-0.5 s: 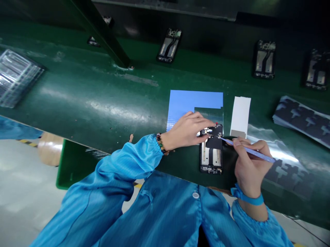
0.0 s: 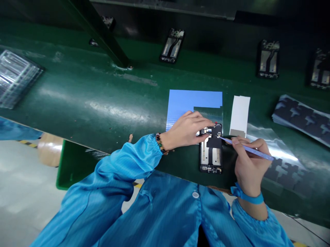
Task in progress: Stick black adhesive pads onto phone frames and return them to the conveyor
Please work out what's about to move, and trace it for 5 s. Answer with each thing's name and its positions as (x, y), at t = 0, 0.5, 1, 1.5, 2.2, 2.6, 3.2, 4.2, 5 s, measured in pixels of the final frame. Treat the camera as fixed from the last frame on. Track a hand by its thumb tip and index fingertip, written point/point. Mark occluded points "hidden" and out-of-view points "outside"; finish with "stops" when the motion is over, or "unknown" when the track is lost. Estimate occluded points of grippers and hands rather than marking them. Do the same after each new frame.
black phone frame with metal plate: (211, 148) (211, 148) (209, 151) (254, 75) (241, 50) stops
black phone frame with metal plate: (269, 59) (269, 59) (269, 59) (269, 59) (269, 59) (296, 43) (205, 138) (208, 139) (208, 140)
blue tweezers: (246, 148) (254, 151) (300, 132) (306, 123) (311, 73) (329, 64) (265, 106) (253, 106) (237, 127)
left hand: (207, 133)/(213, 126) (207, 134)/(217, 130) (199, 181)/(211, 168) (226, 87)/(242, 85) (175, 74)/(170, 66) (182, 71)/(182, 65) (213, 123)/(215, 106) (213, 127)/(217, 117) (206, 125)/(212, 119)
right hand: (233, 140)/(245, 149) (242, 141)/(254, 151) (288, 122)/(297, 130) (299, 114)/(297, 118) (281, 79)/(299, 76) (284, 66)/(315, 68) (273, 102)/(261, 98) (240, 103)/(252, 108) (223, 122)/(232, 128)

